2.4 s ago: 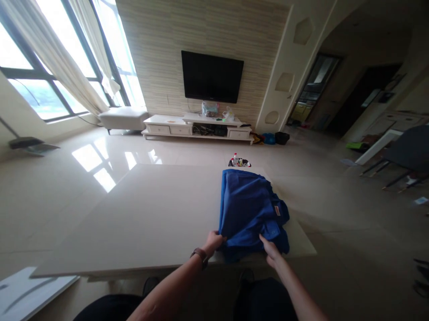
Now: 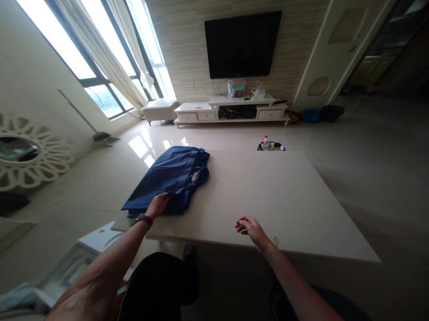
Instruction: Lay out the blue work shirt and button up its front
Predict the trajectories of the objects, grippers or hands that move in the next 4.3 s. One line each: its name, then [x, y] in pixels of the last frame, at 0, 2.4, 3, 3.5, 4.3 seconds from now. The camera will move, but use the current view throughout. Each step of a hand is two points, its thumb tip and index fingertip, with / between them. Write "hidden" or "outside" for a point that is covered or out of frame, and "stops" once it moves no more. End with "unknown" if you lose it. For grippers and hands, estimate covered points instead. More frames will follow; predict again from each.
blue work shirt with yellow stripe: [171, 177] [250, 208] [248, 163] [250, 198] [249, 191]
left hand: [171, 196]/[171, 195] [160, 98]/[171, 101] [193, 191]/[208, 180] [209, 235]/[217, 218] [235, 224]/[238, 226]
right hand: [240, 221]/[239, 224] [387, 70]/[368, 76] [336, 211]/[315, 195] [286, 249]/[286, 228] [248, 239]/[248, 228]

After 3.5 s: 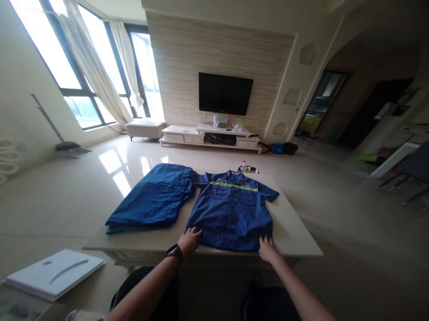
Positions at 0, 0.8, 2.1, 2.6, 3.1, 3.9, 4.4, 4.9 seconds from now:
blue work shirt with yellow stripe: [232, 210] [231, 204] [228, 201] stops
left hand: [196, 246]/[203, 230] [220, 233]/[222, 235] [228, 226]/[231, 232] [229, 225]/[227, 230] stops
right hand: [261, 253]/[261, 237] [231, 246]/[230, 237] [232, 224]/[231, 226] [230, 228]/[229, 228] [229, 226]/[230, 228] stops

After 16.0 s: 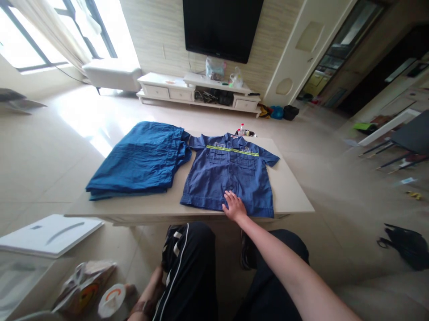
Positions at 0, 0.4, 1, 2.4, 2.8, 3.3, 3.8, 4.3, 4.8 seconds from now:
right hand: [224, 205]/[224, 196] [225, 217]/[224, 203] [230, 210]/[226, 204] [235, 195]/[230, 189] [235, 193]/[231, 195] [235, 196]/[234, 197] [238, 197]/[233, 195] [234, 190]/[231, 186] [234, 188]/[229, 184]

